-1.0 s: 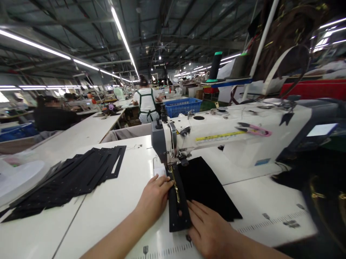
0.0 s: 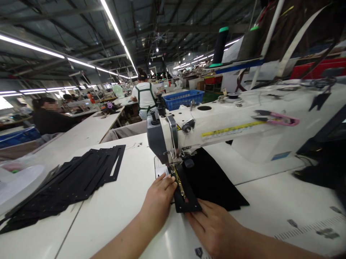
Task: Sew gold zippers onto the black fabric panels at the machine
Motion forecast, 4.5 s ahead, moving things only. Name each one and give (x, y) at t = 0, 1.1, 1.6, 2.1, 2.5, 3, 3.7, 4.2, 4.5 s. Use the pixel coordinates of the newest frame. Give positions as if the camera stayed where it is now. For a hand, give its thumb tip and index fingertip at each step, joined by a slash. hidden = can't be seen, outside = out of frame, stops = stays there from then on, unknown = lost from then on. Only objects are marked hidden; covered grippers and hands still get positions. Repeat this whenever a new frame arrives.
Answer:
black fabric panel with gold zipper: (198, 180) (192, 179) (196, 177) (198, 178) (198, 174) (195, 169) (194, 164) (192, 161) (192, 161)
left hand: (172, 190)/(180, 185) (168, 200)/(179, 185) (173, 195)/(182, 183) (176, 203)/(183, 199) (177, 194)/(183, 194) (175, 191)/(182, 190) (174, 182)/(179, 182) (171, 179)/(176, 176) (172, 177)/(176, 178)
right hand: (194, 222)/(184, 217) (181, 172)/(179, 174) (182, 164)/(182, 169) (193, 209)/(182, 205) (190, 201)/(184, 202) (189, 195)/(184, 199) (184, 184)/(181, 189) (181, 177)/(178, 181) (182, 176)/(180, 181)

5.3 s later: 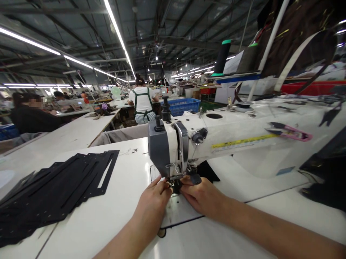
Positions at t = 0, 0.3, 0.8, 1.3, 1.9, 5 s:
black fabric panel with gold zipper: (194, 173) (194, 173) (195, 173) (212, 208) (217, 204) (216, 208)
left hand: (172, 191)/(175, 193) (171, 191)/(175, 192) (169, 194)/(173, 196) (172, 201)/(181, 195) (206, 228)/(215, 223) (171, 197)/(176, 192)
right hand: (183, 191)/(180, 196) (182, 190)/(180, 197) (192, 205)/(189, 187) (201, 257)/(191, 240) outside unknown

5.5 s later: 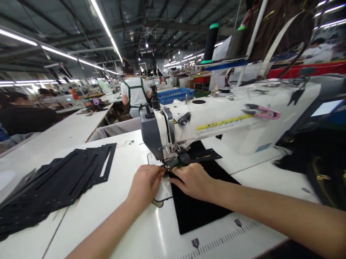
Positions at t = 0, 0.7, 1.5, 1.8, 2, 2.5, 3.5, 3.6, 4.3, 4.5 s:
black fabric panel with gold zipper: (198, 181) (202, 180) (198, 178) (198, 177) (197, 177) (195, 175) (195, 210) (196, 206) (197, 186) (203, 195)
left hand: (161, 172)/(166, 173) (165, 177)/(169, 178) (167, 174)/(168, 177) (167, 172)/(168, 175) (166, 171)/(167, 175) (166, 170)/(166, 175) (171, 191)/(177, 186) (178, 191)/(182, 183) (166, 172)/(168, 173) (168, 197)/(171, 204)
right hand: (171, 179)/(173, 175) (176, 178)/(171, 169) (176, 175)/(171, 172) (175, 173)/(171, 170) (175, 173)/(171, 171) (174, 173)/(169, 171) (200, 183)/(208, 200) (198, 183)/(211, 200) (139, 238)/(141, 209) unknown

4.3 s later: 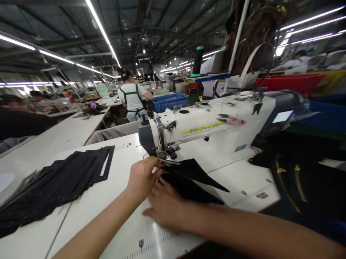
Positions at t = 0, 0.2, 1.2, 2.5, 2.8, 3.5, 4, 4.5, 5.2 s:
black fabric panel with gold zipper: (185, 180) (188, 186) (190, 188) (190, 188) (187, 185) (186, 182) (182, 173) (181, 169) (180, 168)
left hand: (160, 169)/(161, 170) (161, 188)/(163, 194) (163, 183)/(168, 180) (165, 181)/(169, 177) (163, 178)/(167, 174) (164, 191)/(170, 189) (164, 180)/(168, 179) (164, 184)/(169, 181) (164, 184)/(169, 181)

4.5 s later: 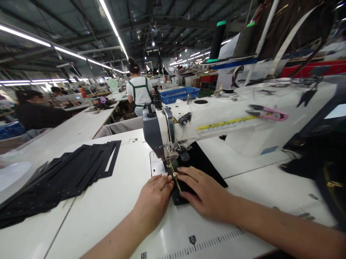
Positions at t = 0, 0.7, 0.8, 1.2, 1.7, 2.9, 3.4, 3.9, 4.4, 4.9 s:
black fabric panel with gold zipper: (191, 170) (190, 169) (190, 169) (188, 166) (185, 168) (188, 161) (189, 164) (189, 161) (186, 158) (185, 158)
left hand: (171, 187)/(176, 183) (170, 187)/(176, 183) (170, 185)/(176, 182) (167, 181)/(174, 176) (168, 181)/(175, 176) (168, 176)/(170, 178) (167, 180)/(173, 180) (168, 181)/(175, 182) (168, 176)/(173, 173) (167, 180)/(173, 179)
right hand: (183, 191)/(175, 177) (182, 199)/(175, 176) (181, 198)/(175, 175) (177, 191)/(172, 171) (173, 161)/(177, 163) (176, 181)/(173, 176) (180, 179)/(173, 178) (180, 182)/(172, 178) (176, 178)/(170, 170) (179, 177)/(172, 172)

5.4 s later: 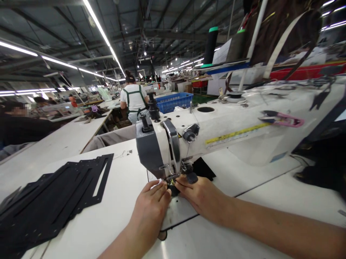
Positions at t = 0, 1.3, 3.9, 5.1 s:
black fabric panel with gold zipper: (189, 173) (188, 172) (215, 207) (206, 200)
left hand: (171, 196)/(175, 195) (168, 190)/(172, 193) (175, 213)/(179, 204) (174, 197)/(176, 194)

